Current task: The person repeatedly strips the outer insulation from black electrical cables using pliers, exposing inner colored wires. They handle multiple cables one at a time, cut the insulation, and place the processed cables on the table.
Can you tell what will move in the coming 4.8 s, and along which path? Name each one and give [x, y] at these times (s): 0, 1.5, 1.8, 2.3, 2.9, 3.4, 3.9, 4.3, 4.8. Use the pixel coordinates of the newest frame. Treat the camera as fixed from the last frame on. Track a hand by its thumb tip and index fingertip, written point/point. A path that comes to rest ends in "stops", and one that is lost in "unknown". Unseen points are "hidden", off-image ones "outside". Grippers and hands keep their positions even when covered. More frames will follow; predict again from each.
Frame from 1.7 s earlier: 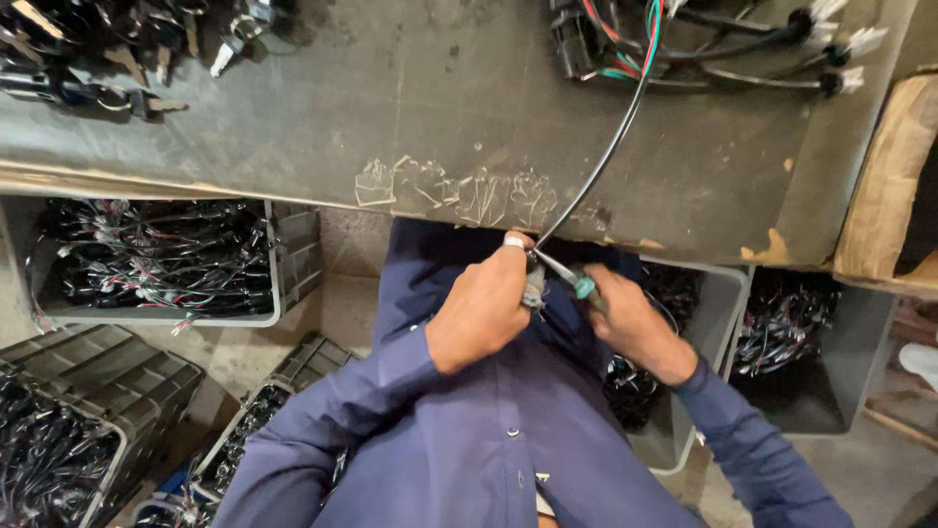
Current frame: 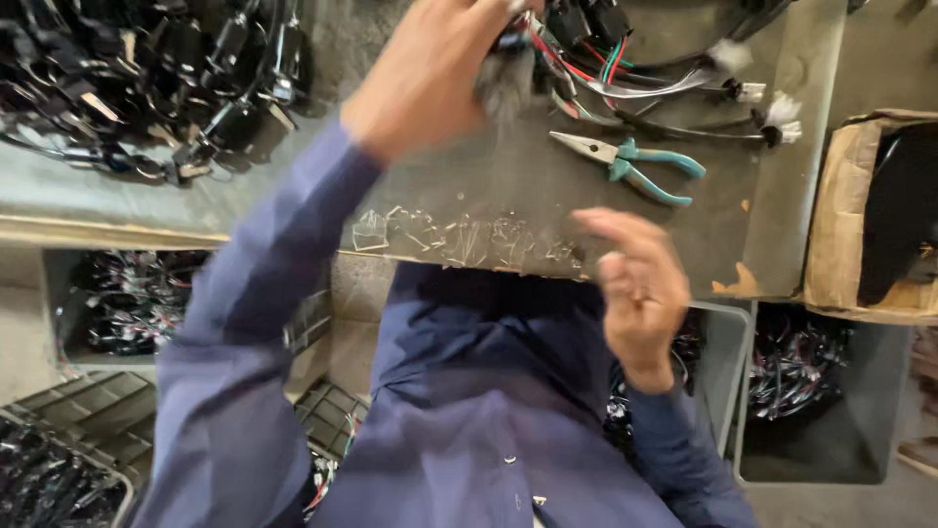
black cable with key switch: [564, 66] [643, 307] [660, 302] [672, 248] [686, 268] [689, 274] [695, 266] [591, 218] [686, 253]
left hand: [508, 70]/[529, 13] [547, 336]/[551, 316] [592, 382]/[607, 342] [553, 313]/[564, 293] [543, 313]/[545, 266] [532, 335]/[561, 279] [553, 323]/[546, 271] [530, 288]/[533, 244] [574, 303]/[580, 268]
right hand: [606, 218]/[594, 176] [779, 282]/[740, 251] [774, 326]/[710, 338] [657, 258]/[613, 260] [565, 297]/[601, 251] [563, 295]/[602, 234] [577, 302]/[594, 258] [531, 331]/[536, 279] [568, 320]/[567, 301]

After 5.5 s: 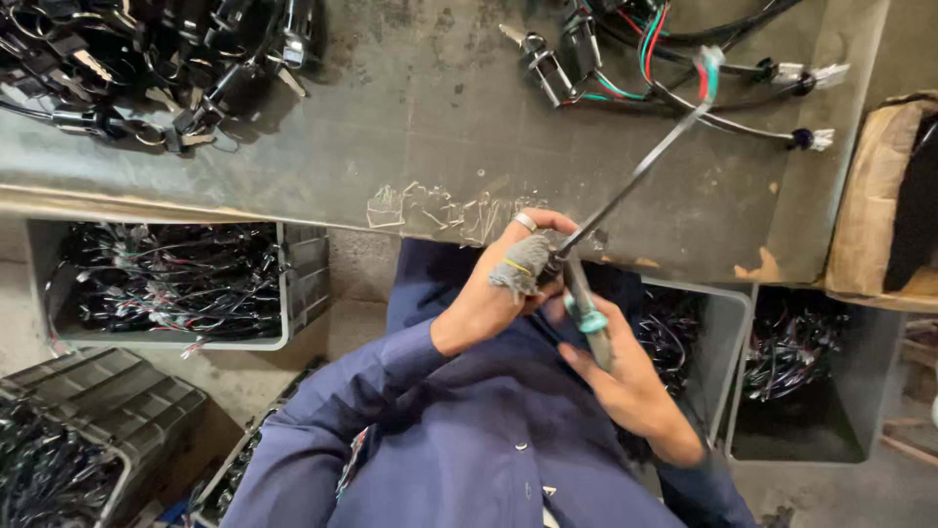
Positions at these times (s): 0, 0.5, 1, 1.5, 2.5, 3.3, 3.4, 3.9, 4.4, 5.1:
teal-handled needle-nose pliers: [588, 312] [610, 288] [591, 297] [580, 314] [620, 199] [656, 127] stops
black cable with key switch: [630, 183] [655, 203] [594, 172] [597, 184] hidden hidden hidden hidden hidden hidden
black cable with key switch: [645, 100] [645, 100] [645, 100] [645, 100] [645, 100] [679, 267] [713, 256] [734, 208] [728, 254] [699, 153]
left hand: [559, 261]/[573, 231] [556, 301]/[573, 258] [549, 293]/[543, 274] [518, 295]/[522, 265] [413, 120]/[423, 24] [567, 319]/[587, 285] [585, 336]/[600, 294] [569, 297]/[584, 268] [563, 299]/[569, 255] [552, 252]/[548, 214]
right hand: [567, 353]/[577, 293] [615, 305]/[606, 263] [614, 314]/[599, 277] [586, 327]/[589, 306] [616, 245]/[647, 191] [909, 210]/[816, 239] [838, 271]/[760, 286] [625, 261]/[600, 251] [580, 286]/[603, 259] [584, 282]/[579, 248]

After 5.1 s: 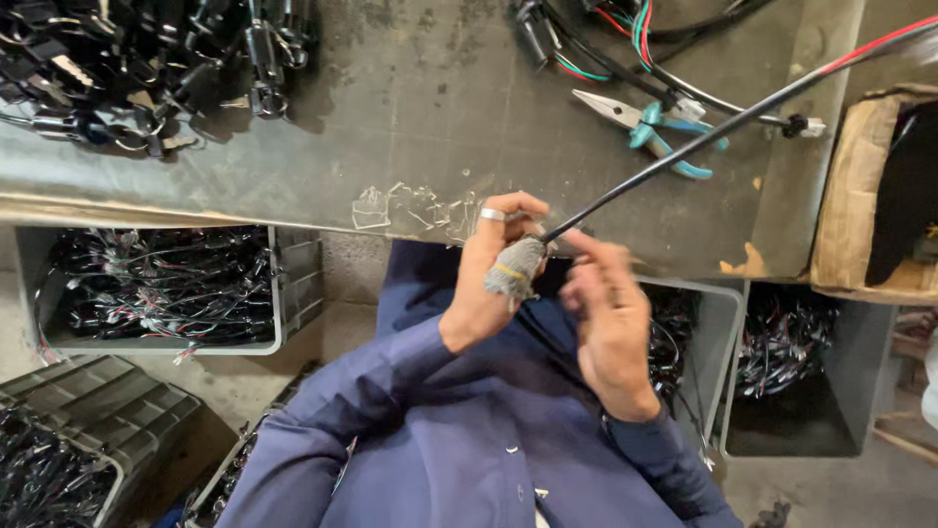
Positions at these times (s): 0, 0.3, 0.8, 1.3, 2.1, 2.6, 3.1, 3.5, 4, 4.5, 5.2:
teal-handled needle-nose pliers: [645, 126] [645, 126] [645, 126] [657, 284] [606, 295] [586, 296] [569, 305] [557, 304] [610, 179] [655, 120] [655, 120]
black cable with key switch: [689, 148] [655, 183] [671, 232] [652, 158] [596, 160] [598, 167] [593, 164] [593, 167] hidden hidden hidden
black cable with key switch: [619, 76] [619, 76] [619, 76] [619, 76] [619, 76] [619, 76] [619, 76] [618, 78] [618, 80] [637, 196] [711, 238]
left hand: [546, 248]/[541, 211] [562, 266]/[560, 212] [575, 252]/[577, 225] [555, 235]/[575, 207] [542, 294]/[555, 248] [542, 293]/[534, 269] [504, 291]/[509, 252] [520, 303]/[519, 258] [496, 95]/[542, 48] [552, 292]/[556, 292] [569, 303]/[578, 284]
right hand: [578, 277]/[572, 244] [542, 301]/[547, 254] [566, 322]/[569, 266] [614, 309]/[622, 283] [620, 323]/[606, 269] [602, 320]/[583, 279] [574, 326]/[567, 298] [545, 315]/[545, 286] [613, 231]/[631, 180] [753, 61]/[706, 89] [885, 211]/[811, 221]

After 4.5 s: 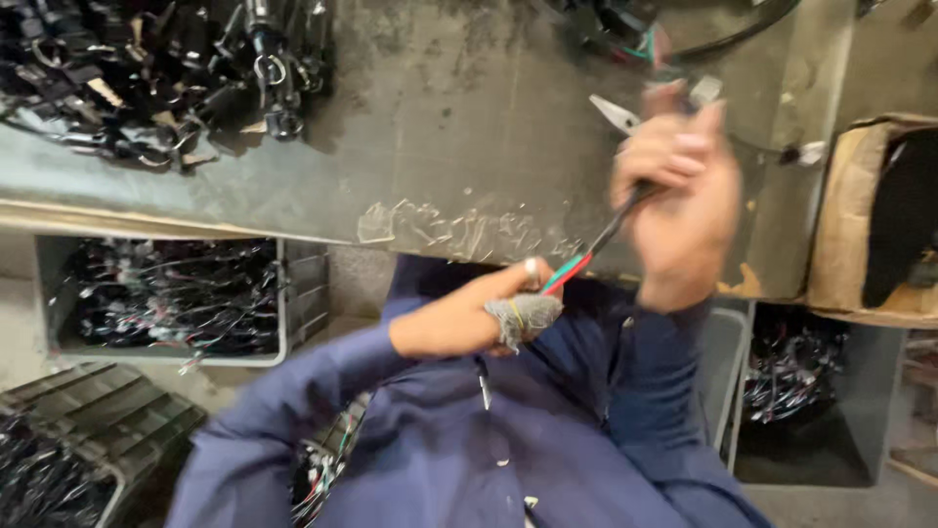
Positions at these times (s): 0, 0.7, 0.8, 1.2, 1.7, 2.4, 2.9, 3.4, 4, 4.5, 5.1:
teal-handled needle-nose pliers: [639, 135] [639, 135] [639, 135] [639, 135] [639, 135] [639, 135] [639, 135] [574, 327] [595, 314] [575, 313] [558, 323]
black cable with key switch: [623, 213] [697, 252] [708, 240] [691, 287] [692, 282] [685, 247] [687, 216] [688, 223] [635, 187] [600, 210] [591, 215]
left hand: [545, 305]/[549, 306] [562, 317]/[570, 298] [560, 315]/[573, 297] [541, 312]/[549, 273] [541, 331]/[578, 300] [565, 303]/[571, 262] [552, 264]/[545, 245] [549, 296]/[553, 257] [534, 317]/[545, 274] [534, 305]/[529, 285] [497, 310]/[503, 267]
right hand: [728, 87]/[684, 112] [855, 225]/[787, 235] [658, 288]/[610, 284] [588, 302]/[609, 280] [555, 312]/[578, 250] [566, 327]/[570, 296] [597, 230]/[625, 207] [562, 366]/[576, 310] [614, 340]/[593, 287] [594, 335]/[572, 294] [556, 351]/[557, 314]

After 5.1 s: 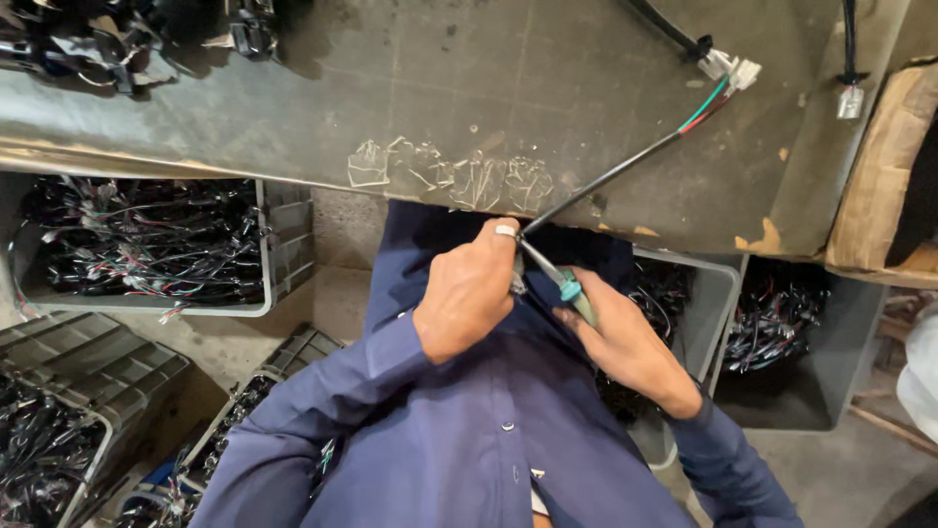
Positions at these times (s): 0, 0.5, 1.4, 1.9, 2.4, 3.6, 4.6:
teal-handled needle-nose pliers: [569, 287] [563, 284] [574, 296] [635, 244] [688, 102] [683, 89] [683, 89]
black cable with key switch: [616, 170] [632, 194] [680, 214] hidden hidden hidden hidden
black cable with key switch: hidden hidden hidden hidden outside [781, 268] [713, 272]
left hand: [504, 271]/[514, 224] [529, 298]/[537, 236] [570, 335]/[589, 286] [318, 112]/[274, 30] outside [606, 338]/[617, 305] [564, 289]/[582, 240]
right hand: [563, 316]/[566, 277] [550, 306]/[548, 273] [541, 291]/[540, 275] [602, 242]/[627, 207] [693, 160]/[714, 116] outside [616, 281]/[624, 257]

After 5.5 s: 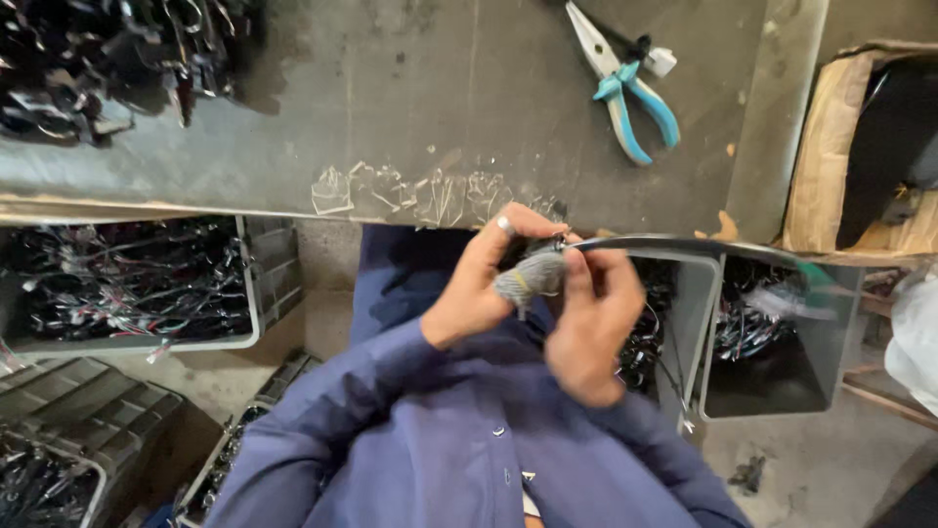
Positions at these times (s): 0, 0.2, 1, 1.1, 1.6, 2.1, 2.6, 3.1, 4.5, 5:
teal-handled needle-nose pliers: [617, 82] [617, 82] [617, 82] [617, 82] [602, 270] [590, 282] [573, 271] [566, 283] [551, 292] [584, 191]
black cable with key switch: [682, 243] [689, 205] [666, 163] [664, 148] [600, 110] [669, 160] [567, 139] [567, 152] [572, 159] hidden
left hand: [551, 270]/[550, 235] [536, 235]/[536, 209] [568, 253]/[573, 223] [555, 238]/[564, 220] [523, 229]/[524, 214] [544, 283]/[558, 249] [522, 275]/[519, 242] [506, 287]/[508, 247] [486, 295]/[494, 225] [232, 78]/[195, 1]
right hand: [560, 251]/[561, 238] [560, 272]/[549, 234] [571, 274]/[559, 245] [564, 298]/[568, 233] [565, 290]/[580, 250] [580, 281]/[578, 248] [591, 290]/[574, 257] [575, 303]/[568, 271] [545, 311]/[546, 287] [567, 228]/[593, 188]

